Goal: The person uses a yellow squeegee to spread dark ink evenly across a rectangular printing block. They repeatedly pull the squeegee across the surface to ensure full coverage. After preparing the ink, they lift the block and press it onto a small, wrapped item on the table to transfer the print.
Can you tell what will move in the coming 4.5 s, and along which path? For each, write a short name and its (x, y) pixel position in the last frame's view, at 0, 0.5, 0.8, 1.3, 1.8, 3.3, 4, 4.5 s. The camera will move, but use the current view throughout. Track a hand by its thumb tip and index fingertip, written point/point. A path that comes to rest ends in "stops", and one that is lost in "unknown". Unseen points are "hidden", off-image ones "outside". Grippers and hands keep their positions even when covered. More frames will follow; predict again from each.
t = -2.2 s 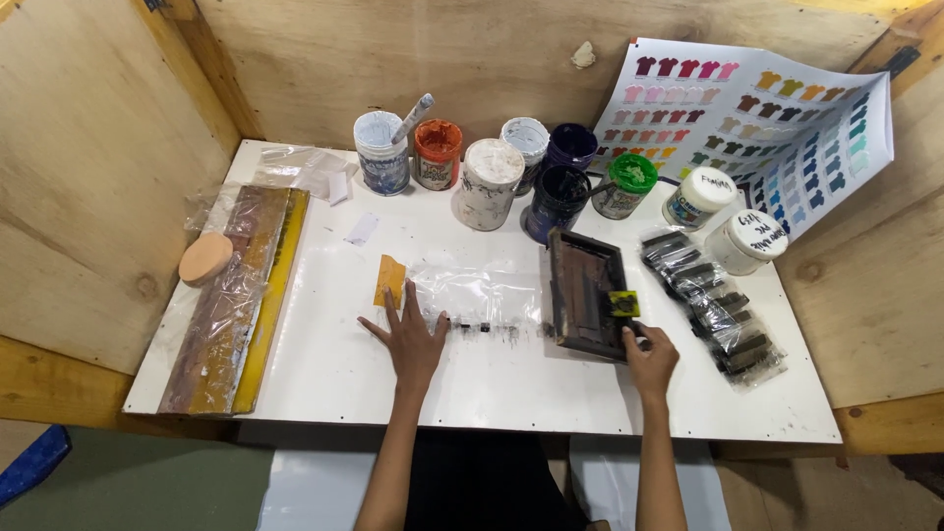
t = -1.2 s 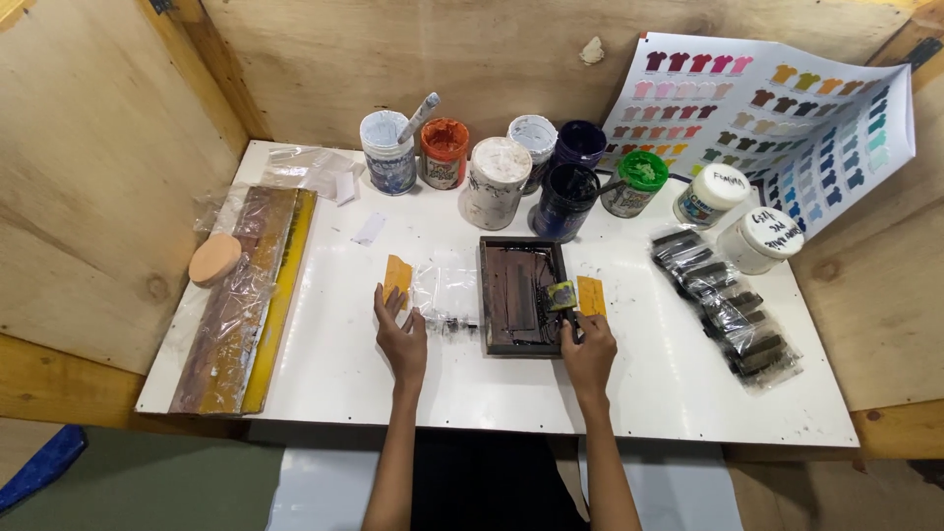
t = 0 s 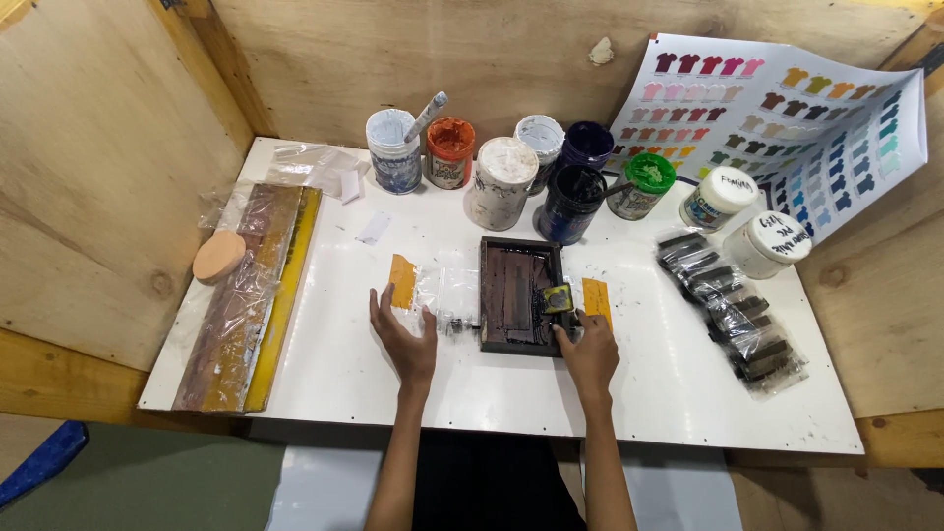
small yellow squeegee: (558, 298) (556, 298) (549, 293) (550, 254) (541, 253) (531, 252) stops
left hand: (425, 308)/(387, 288) (528, 360)/(483, 308) (522, 352)/(477, 307) (522, 348)/(478, 307) (516, 342)/(482, 313) (513, 339)/(478, 303) (368, 352)/(420, 293) (425, 352)/(447, 294)
right hand: (558, 328)/(579, 316) (564, 306)/(576, 308) (556, 296)/(564, 302) (546, 258)/(551, 247) (544, 256)/(542, 251) (527, 253)/(527, 249) stops

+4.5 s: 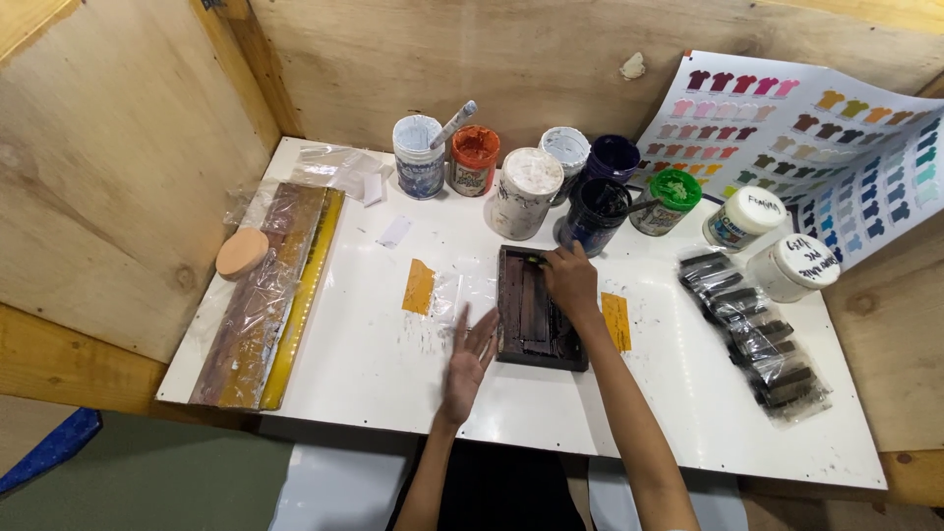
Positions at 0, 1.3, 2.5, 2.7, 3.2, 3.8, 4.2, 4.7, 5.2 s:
small yellow squeegee: (546, 264) (536, 316) (542, 335) (547, 302) (560, 259) (556, 281) (545, 310) (544, 317) (558, 323)
left hand: (441, 360)/(464, 302) (555, 363)/(499, 303) stops
right hand: (544, 265)/(545, 258) (551, 319)/(542, 312) (554, 349)/(544, 328) (558, 311)/(557, 296) (567, 266)/(567, 264) (559, 291)/(556, 283) (559, 323)/(556, 316) (556, 323)/(560, 322) (560, 334)/(569, 329)

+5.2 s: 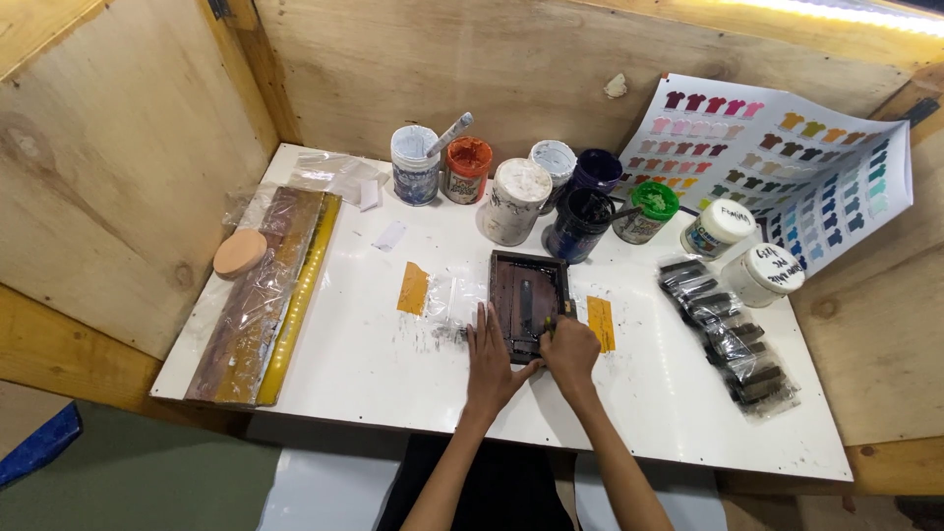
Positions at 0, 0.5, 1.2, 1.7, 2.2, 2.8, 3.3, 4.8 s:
small yellow squeegee: (547, 326) (540, 313) (531, 333) (527, 323) (529, 331) (530, 341) (530, 340) (525, 304)
right hand: (549, 336)/(558, 332) (544, 324)/(553, 316) (540, 334)/(540, 325) (534, 324)/(534, 322) (539, 332)/(541, 330) (532, 348)/(538, 333) (541, 346)/(541, 329) (524, 304)/(540, 293)

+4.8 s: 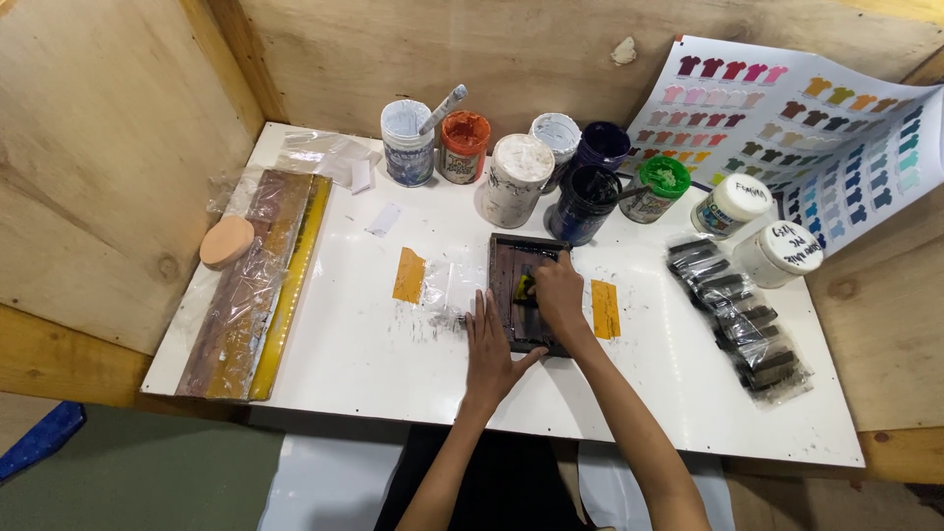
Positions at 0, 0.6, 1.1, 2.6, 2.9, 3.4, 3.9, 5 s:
small yellow squeegee: (527, 288) (526, 276) (527, 265) (528, 258) (526, 267) (523, 293) (522, 314) (533, 245)
right hand: (525, 288)/(542, 276) (524, 276)/(538, 271) (524, 266)/(532, 257) (530, 258)/(531, 253) (535, 266)/(531, 264) (539, 294)/(532, 293) (540, 314)/(531, 313) (546, 242)/(539, 237)

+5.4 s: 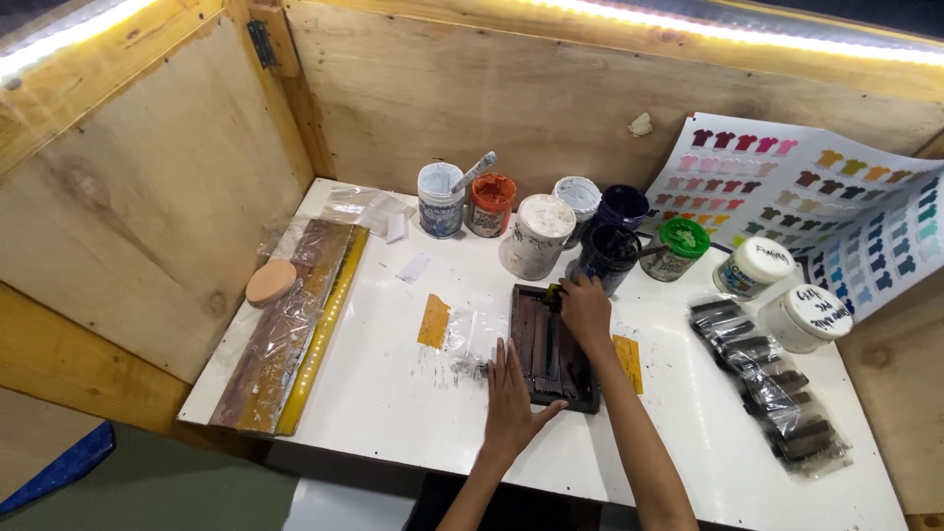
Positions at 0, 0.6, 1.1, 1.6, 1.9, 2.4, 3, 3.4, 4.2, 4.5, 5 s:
left hand: (570, 400)/(510, 342) (566, 400)/(508, 344) (564, 405)/(506, 347) (559, 403)/(505, 346) (559, 404)/(507, 346) (554, 402)/(531, 393) (551, 401)/(529, 391) stops
right hand: (567, 293)/(561, 279) (632, 332)/(638, 313) (640, 332)/(647, 314) (632, 330)/(641, 310) (625, 329)/(635, 307) (621, 329)/(630, 308) (619, 330)/(627, 307) (619, 331)/(626, 307) (614, 332)/(617, 304) stops

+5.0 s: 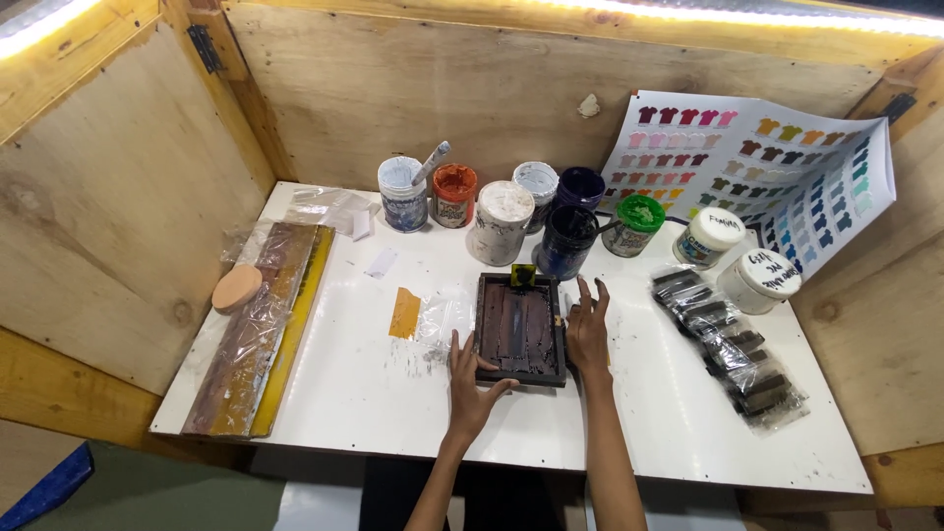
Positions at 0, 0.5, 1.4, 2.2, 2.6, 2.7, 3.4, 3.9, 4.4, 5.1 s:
dark rectangular screen-printing frame: (519, 329) (516, 324) (421, 312) (489, 327) stops
small yellow squeegee: (522, 274) (519, 270) (415, 256) (496, 273) (496, 276) (496, 277) (496, 277) (494, 279) (491, 285) (496, 289)
left hand: (516, 378)/(496, 372) (513, 377)/(493, 375) (423, 374)/(404, 373) (488, 383)/(462, 379) stops
right hand: (576, 307)/(578, 278) (576, 302)/(577, 279) (591, 306)/(595, 282) (592, 305)/(590, 283) (589, 303)/(583, 285) (588, 304)/(583, 287) (546, 307)/(542, 292) (507, 280)/(502, 263) (503, 284)/(498, 280) (508, 286)/(503, 281)

